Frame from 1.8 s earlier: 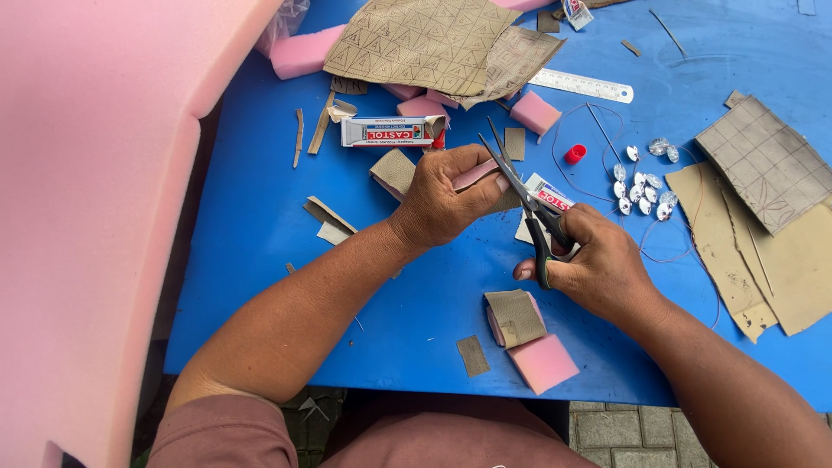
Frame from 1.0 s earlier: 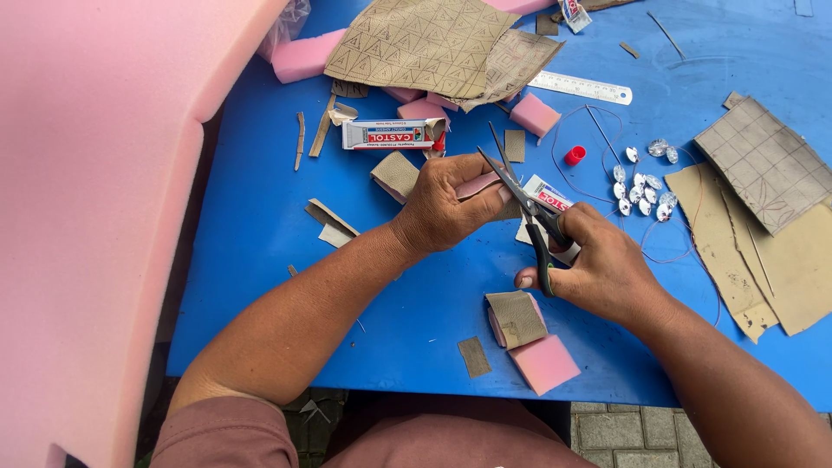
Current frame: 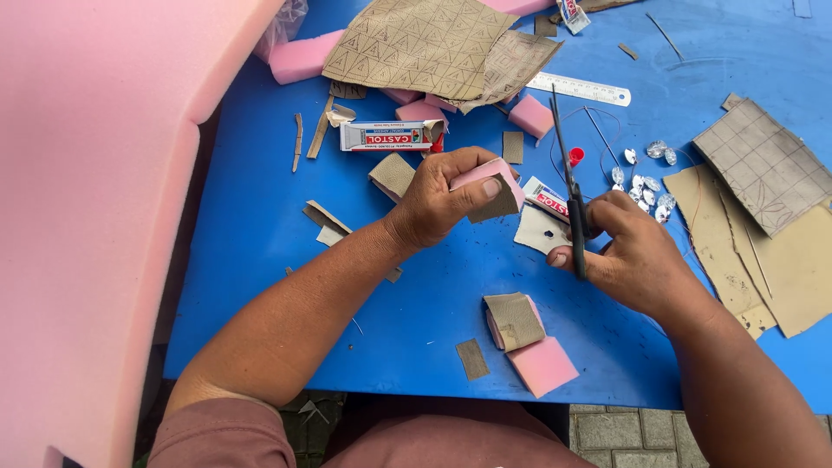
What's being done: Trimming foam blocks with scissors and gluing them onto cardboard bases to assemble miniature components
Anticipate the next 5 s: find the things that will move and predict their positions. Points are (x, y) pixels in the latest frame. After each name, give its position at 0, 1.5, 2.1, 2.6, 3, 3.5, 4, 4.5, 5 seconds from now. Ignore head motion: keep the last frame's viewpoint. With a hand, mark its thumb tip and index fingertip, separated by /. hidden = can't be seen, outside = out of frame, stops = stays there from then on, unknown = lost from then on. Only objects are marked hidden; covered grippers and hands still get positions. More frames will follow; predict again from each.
green-handled scissors: (572, 192) (517, 262) stops
foam block with tan facing: (491, 190) (551, 246) (544, 210) (466, 194) (464, 189) (463, 190) (428, 195) stops
foam block wrapped in tan strip: (393, 177) (393, 177) (415, 183) (422, 179) (392, 86) (436, 178) (396, 174) (390, 175) (380, 175)
plain pink foam block: (420, 113) (420, 113) (420, 113) (420, 113) (420, 113) (420, 113) (420, 113) (429, 126) (447, 127)
Castol glue box: (391, 137) (391, 137) (391, 137) (377, 128) (340, 168) (331, 120) (307, 173) stops
left hand: (494, 183)/(510, 174) (542, 267)/(551, 237) (428, 207)/(401, 150) (433, 167)/(438, 188) (382, 106)/(403, 44) (397, 142)/(410, 133) (430, 178)/(424, 140) (404, 136)/(416, 135) (426, 149)/(458, 92)
right hand: (550, 255)/(574, 234) (559, 271)/(558, 243) (557, 219)/(572, 181) (465, 169)/(473, 125) (443, 141)/(431, 124) (492, 193)/(483, 164) (534, 170)/(523, 154) (583, 169)/(582, 153) (536, 175)/(542, 166)

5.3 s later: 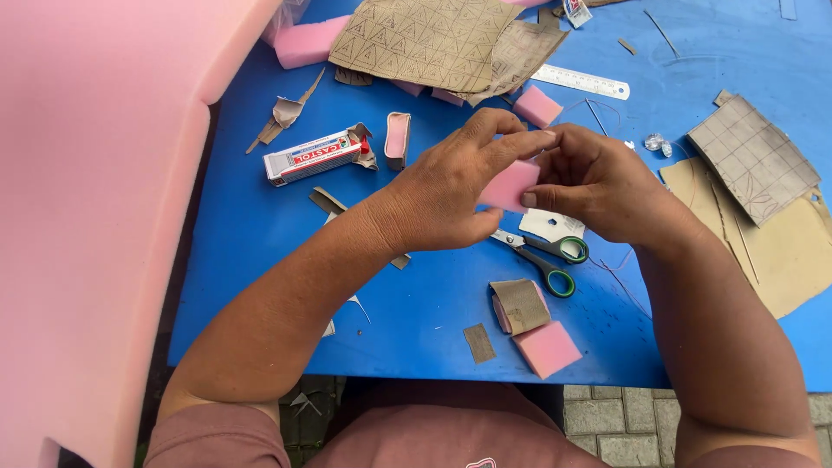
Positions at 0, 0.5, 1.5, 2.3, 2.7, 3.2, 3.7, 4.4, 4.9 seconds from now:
foam block wrapped in tan strip: (397, 138) (397, 138) (397, 138) (397, 138) (397, 138) (420, 158) (404, 123) (432, 113) (410, 113)
plain pink foam block: (508, 186) (484, 265) (476, 244) stops
left hand: (493, 202)/(549, 134) (470, 260)/(507, 255) (425, 135)/(434, 107) (392, 157)/(428, 90) (434, 183)/(454, 90) (438, 167)/(457, 88) (476, 187)/(492, 134) (456, 136)/(431, 60) (453, 151)/(446, 85)
right hand: (524, 199)/(522, 162) (548, 222)/(546, 212) (580, 192)/(571, 200) (554, 204)/(554, 197) stops

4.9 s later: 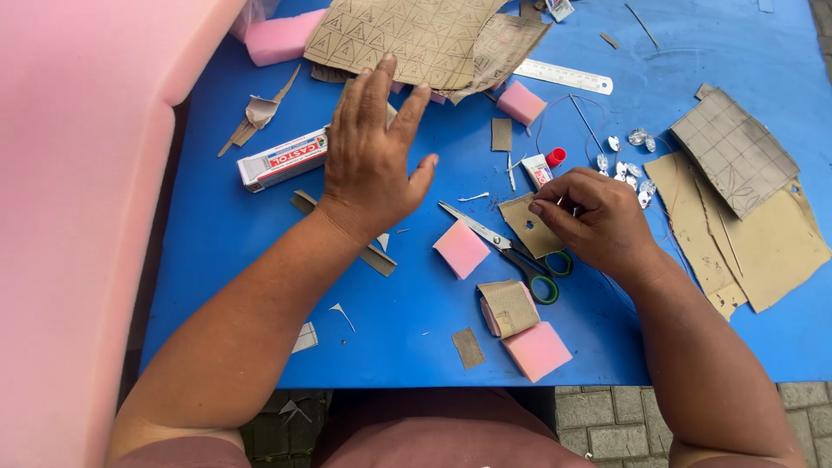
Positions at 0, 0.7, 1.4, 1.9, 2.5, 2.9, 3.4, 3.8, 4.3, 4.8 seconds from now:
plain tan sheet: (767, 244) (767, 244) (751, 133) (640, 141) (649, 127) (664, 120) (682, 122) stops
long sewing needle: (731, 244) (731, 244) (731, 244) (731, 244) (719, 170) (713, 130) (635, 189) (543, 259) (484, 173) (493, 178)
thin red thread: hidden (636, 254) (636, 254) (636, 254) (636, 254) (636, 254) (636, 254) (626, 255) (616, 256) (657, 233)
left hand: (435, 153)/(425, 85) (457, 182)/(468, 155) (463, 193)/(475, 168) (463, 191)/(474, 168) (461, 190)/(474, 169) (460, 192)/(474, 171) (495, 224)/(514, 198) (511, 259)/(527, 271) (472, 202)/(498, 186) (484, 202)/(504, 194)
right hand: (534, 207)/(536, 200) (728, 160)/(724, 156) (782, 125)/(783, 118) (762, 167)/(766, 163) (724, 171)/(712, 175) (723, 158)/(722, 153) (683, 169)/(670, 163) (559, 257)/(582, 230) (622, 219)/(615, 231) (697, 155)/(714, 141)

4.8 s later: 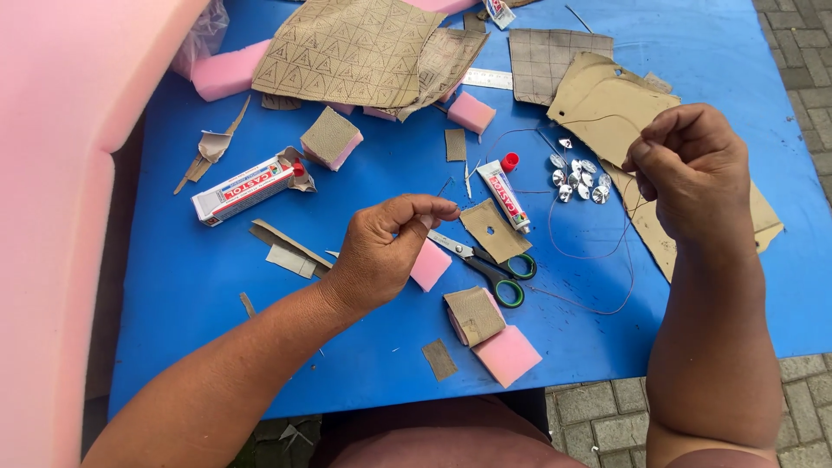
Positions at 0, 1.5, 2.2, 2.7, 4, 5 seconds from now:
long sewing needle: (442, 190) (486, 242) (499, 216) hidden (494, 234) (471, 228)
thin red thread: (611, 227) (553, 304) stops
clear plastic bag: (202, 38) (188, 44) (349, 108) (407, 179) (400, 176) (400, 176)
needle packet: hidden hidden hidden hidden (422, 220) (444, 238)
left hand: (435, 215)/(454, 205) (195, 74)/(182, 40) (418, 69)/outside (430, 186)/(450, 148) (421, 215)/(409, 212) (442, 227)/(446, 230)
right hand: (640, 148)/(652, 134) (510, 235)/(503, 221) (513, 219)/(510, 211) (493, 226)/(493, 217) (535, 203)/(521, 207) (528, 198)/(492, 214)

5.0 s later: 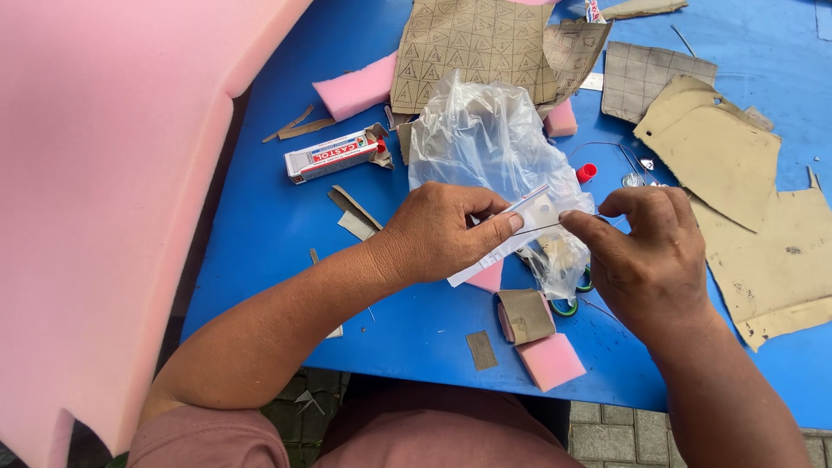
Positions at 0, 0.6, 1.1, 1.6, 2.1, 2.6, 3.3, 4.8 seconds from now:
long sewing needle: (539, 227) hidden hidden (556, 235) (576, 226) (572, 226) (566, 210) (559, 211)
left hand: (516, 219)/(516, 225) (519, 226)/(516, 229) (520, 230)/(512, 236) (524, 241)/(527, 225) (520, 238)/(522, 222) (521, 239)/(522, 223) (500, 242)/(512, 213) (478, 230)/(507, 212)
right hand: (606, 207)/(567, 217) (578, 216)/(555, 222) (562, 225)/(556, 218) (592, 219)/(579, 221) (631, 208)/(618, 209) (624, 205)/(615, 209) (631, 192)/(612, 201) (621, 195)/(603, 201)

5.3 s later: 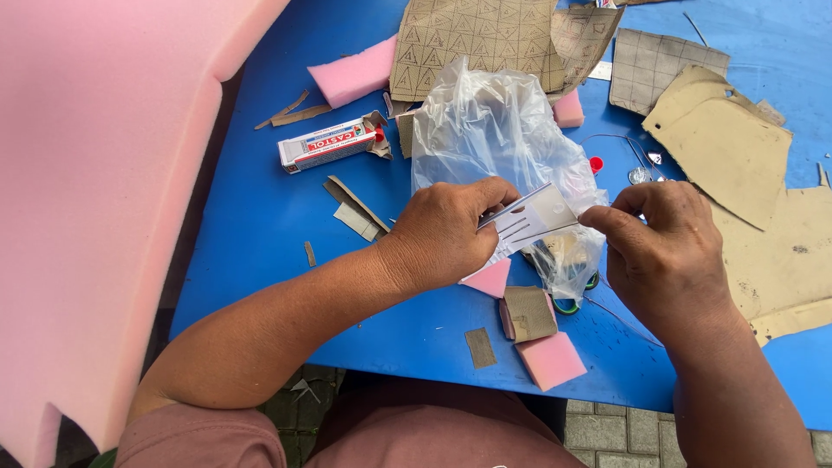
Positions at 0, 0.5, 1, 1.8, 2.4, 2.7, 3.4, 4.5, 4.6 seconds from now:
long sewing needle: (546, 233) (527, 238) hidden hidden hidden hidden hidden hidden hidden
clear plastic bag: (498, 151) (498, 151) (498, 151) (498, 151) (518, 158) (553, 139) (426, 111) outside outside
needle packet: (520, 226) (516, 229) (512, 222) (533, 223) (658, 179) (594, 262) hidden hidden hidden
left hand: (487, 226)/(514, 207) (494, 225)/(517, 208) (493, 218)/(510, 203) (524, 222)/(532, 181) (500, 215)/(514, 211) (473, 185)/(479, 180) (529, 169)/(540, 155) unknown
right hand: (621, 209)/(587, 215) (570, 219)/(555, 219) (562, 222)/(548, 210) (563, 241)/(538, 217) (630, 207)/(674, 181) (599, 285)/(608, 252) (487, 134)/(489, 129) (711, 112)/(722, 118) (697, 135)/(705, 134)

